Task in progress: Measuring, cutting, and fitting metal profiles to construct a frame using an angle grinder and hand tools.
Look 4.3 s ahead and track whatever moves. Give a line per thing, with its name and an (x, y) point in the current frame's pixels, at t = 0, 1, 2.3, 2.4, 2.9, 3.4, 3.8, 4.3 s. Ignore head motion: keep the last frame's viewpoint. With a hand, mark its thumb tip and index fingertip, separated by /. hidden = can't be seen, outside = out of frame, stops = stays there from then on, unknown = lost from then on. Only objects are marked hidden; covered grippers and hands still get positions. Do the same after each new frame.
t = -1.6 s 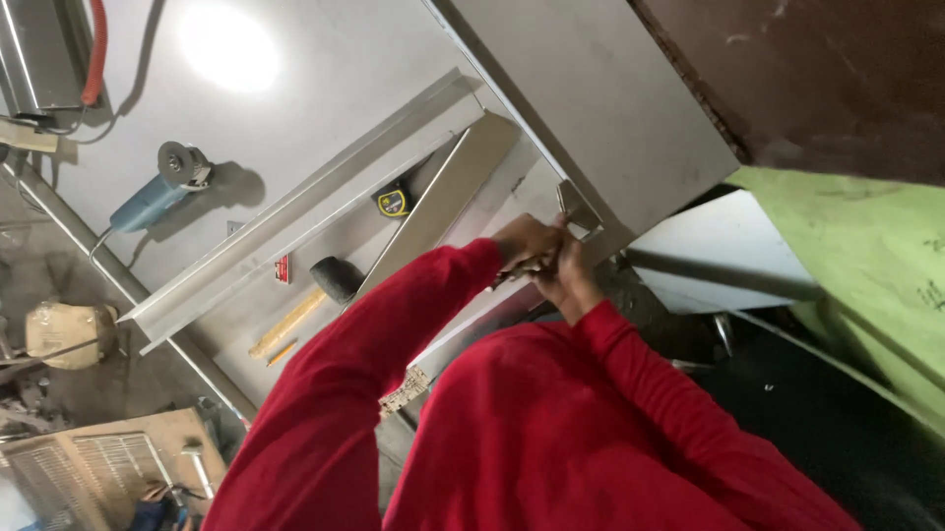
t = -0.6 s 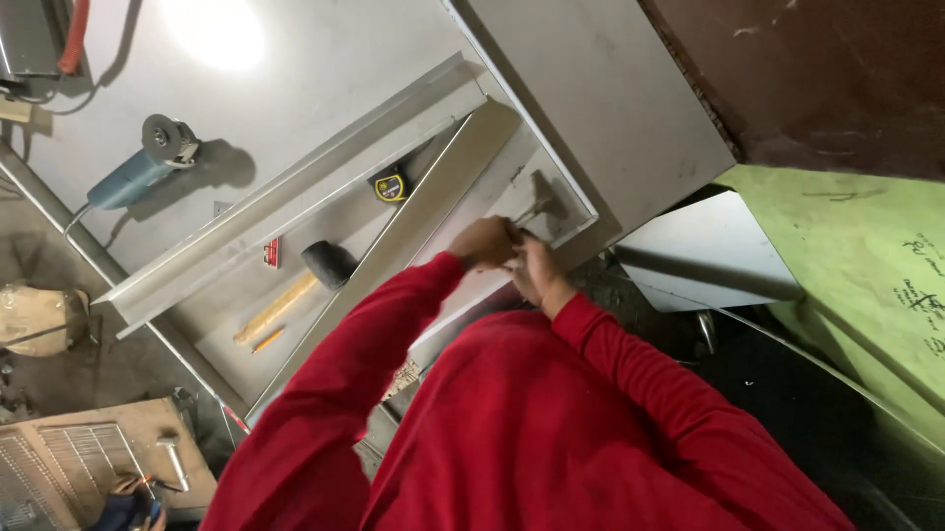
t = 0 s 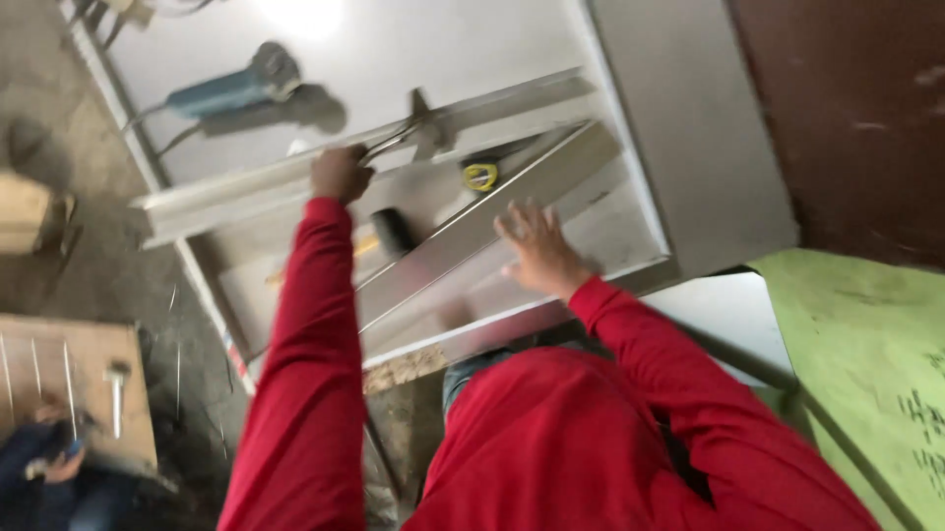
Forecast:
shiny flat metal profile: (440, 254) (459, 308) (462, 308) (462, 318) (460, 318) (463, 316) (450, 288) (442, 261)
left hand: (368, 170)/(363, 157) (386, 358)/(361, 313) (384, 362)/(372, 314) (384, 362)/(373, 314) (447, 317)/(436, 294) (481, 301)/(481, 280) (463, 275)/(456, 252) (368, 170)/(358, 153)
right hand: (507, 270)/(496, 221) (514, 301)/(525, 249) (547, 239)/(564, 246) (548, 238)/(564, 245) (556, 238)/(567, 245) (559, 238)/(567, 245) (541, 200)/(550, 203) (505, 159)/(512, 167)

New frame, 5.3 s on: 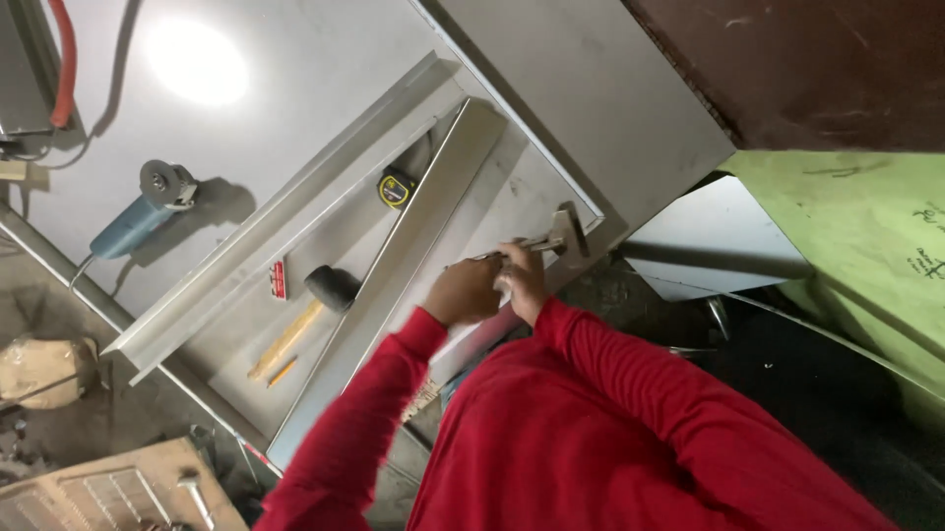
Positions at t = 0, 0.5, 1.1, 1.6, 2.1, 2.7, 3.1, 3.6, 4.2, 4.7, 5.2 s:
wide-jaw locking pliers: (529, 246) (524, 242) (545, 230) (548, 228) (558, 225) (544, 229) (530, 237) (508, 239) (250, 179) (246, 169) (246, 169)
shiny flat metal profile: (390, 274) (390, 274) (390, 274) (390, 274) (390, 274) (390, 274) (390, 274) (390, 274) (390, 274) (441, 317) (443, 319)
left hand: (498, 294)/(504, 269) (524, 274)/(519, 276) (541, 264)/(540, 263) (544, 262)/(547, 245) (557, 253)/(552, 236) (526, 268)/(524, 242) (524, 269)/(518, 250) (491, 266)/(490, 251) (310, 241)/(253, 213) (379, 379)/(351, 359) (394, 407)/(358, 364)
right hand: (497, 265)/(497, 241) (504, 231)/(506, 243) (525, 217)/(524, 233) (526, 217)/(517, 225) (541, 231)/(542, 233) (509, 223)/(510, 224) (498, 235)/(496, 240) (481, 234)/(486, 243) (413, 251)/(394, 213) (462, 263)/(473, 228) (514, 297)/(482, 238)

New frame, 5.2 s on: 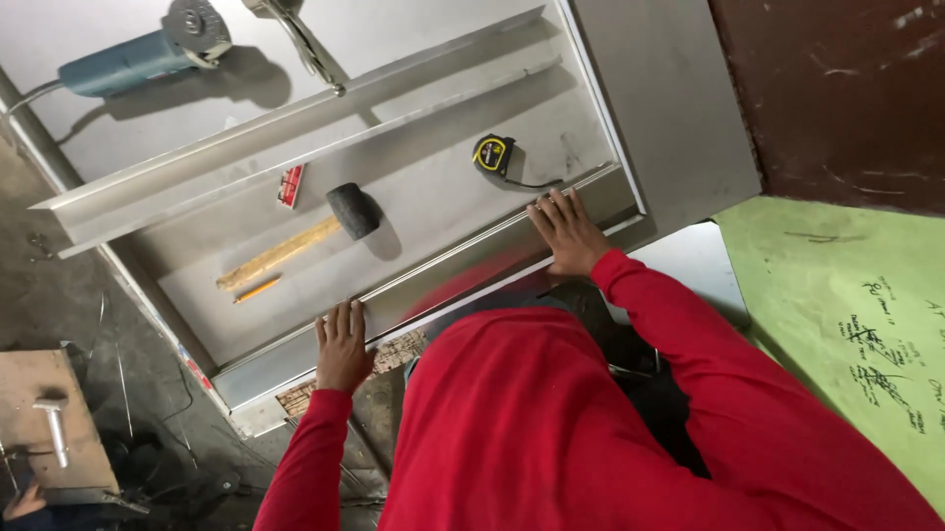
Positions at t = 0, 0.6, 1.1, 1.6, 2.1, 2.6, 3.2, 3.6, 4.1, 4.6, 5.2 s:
shiny flat metal profile: (436, 283) (436, 284) (437, 286) (449, 277) (447, 282) (449, 280) (434, 295) (435, 291) (431, 291) (444, 280) (416, 288)
left hand: (381, 356)/(359, 302) (375, 348)/(362, 304) (345, 364)/(323, 317) (340, 360)/(312, 321) (339, 355)/(310, 319) (354, 355)/(311, 319) (343, 370)/(313, 323) (344, 369)/(308, 318) (338, 369)/(309, 318) (346, 360)/(316, 316) (338, 360)/(306, 329)
right hand: (539, 273)/(531, 207) (556, 264)/(535, 215) (539, 271)/(534, 214) (534, 271)/(531, 217) (557, 250)/(536, 214) (563, 256)/(533, 213) (563, 267)/(533, 219) (562, 260)/(524, 216) (561, 254)/(523, 217) (561, 262)/(523, 214) (425, 334)/(399, 276)

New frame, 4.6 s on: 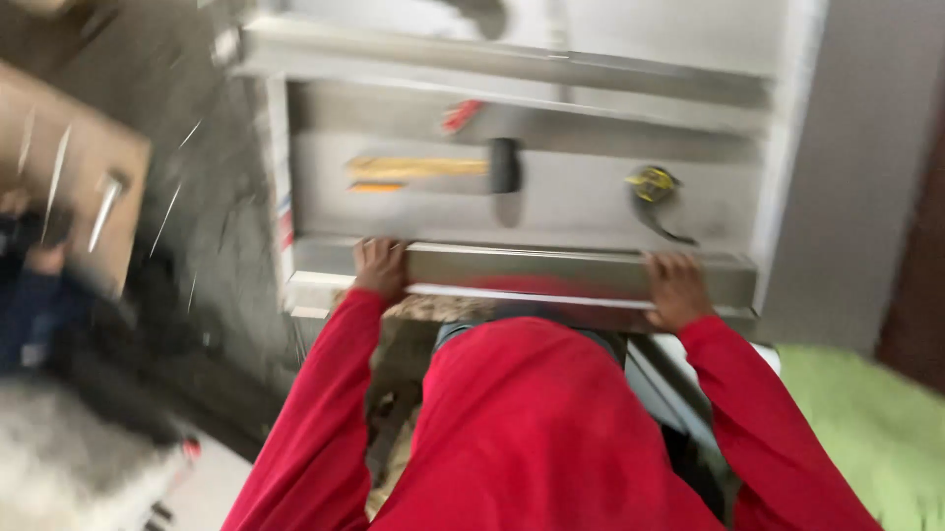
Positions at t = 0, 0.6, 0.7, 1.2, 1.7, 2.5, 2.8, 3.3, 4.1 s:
shiny flat metal profile: (524, 270) (500, 265) (500, 261) (498, 248) (495, 242) (390, 240) (390, 240) hidden hidden
left hand: (407, 291)/(408, 239) (413, 287)/(405, 245) (410, 291)/(405, 248) (431, 298)/(410, 239) (444, 316)/(412, 273) (254, 402)/(259, 402) (205, 378)/(207, 378) (205, 377)/(216, 378) (116, 333)/(125, 327)
right hand: (649, 313)/(644, 252) (498, 308)/(506, 245) (498, 302)/(506, 242) (515, 292)/(515, 232) (495, 293)/(514, 231) (255, 326)/(253, 314) (223, 323)/(224, 314) (210, 275)/(220, 266) (86, 289)/(95, 276)

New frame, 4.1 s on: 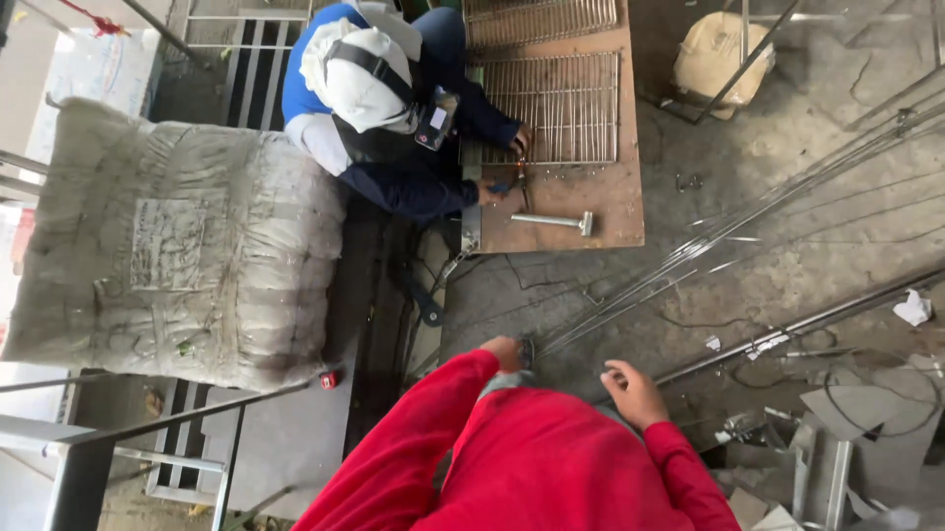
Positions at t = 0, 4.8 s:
left hand: (523, 363)/(518, 352) outside

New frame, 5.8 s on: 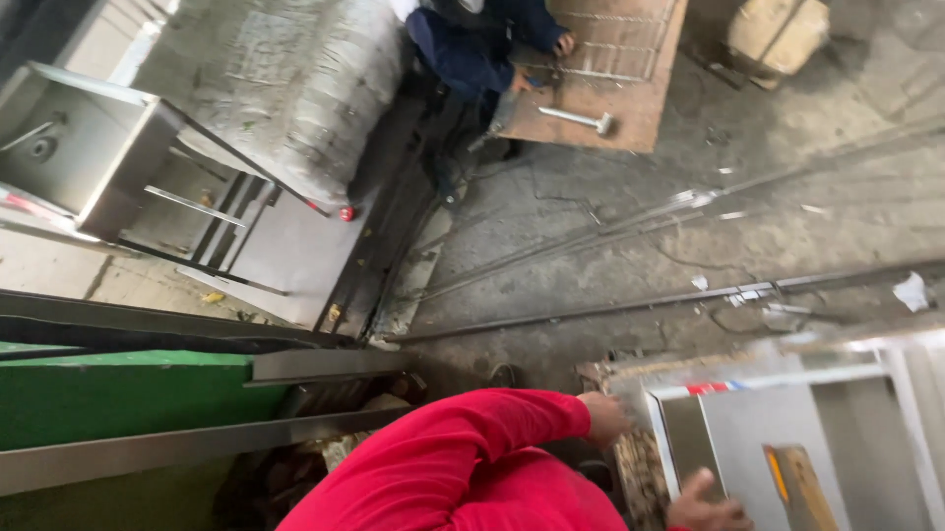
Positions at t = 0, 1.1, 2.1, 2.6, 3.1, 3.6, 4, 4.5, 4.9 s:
shiny flat metal profile: (688, 440) outside outside outside outside outside outside outside outside
left hand: (610, 439)/(623, 430) outside/(740, 496) outside/(739, 501) outside/(741, 504) outside/(739, 504) outside/(739, 503) outside/(740, 504) outside/(722, 497) (615, 502)/(664, 468)

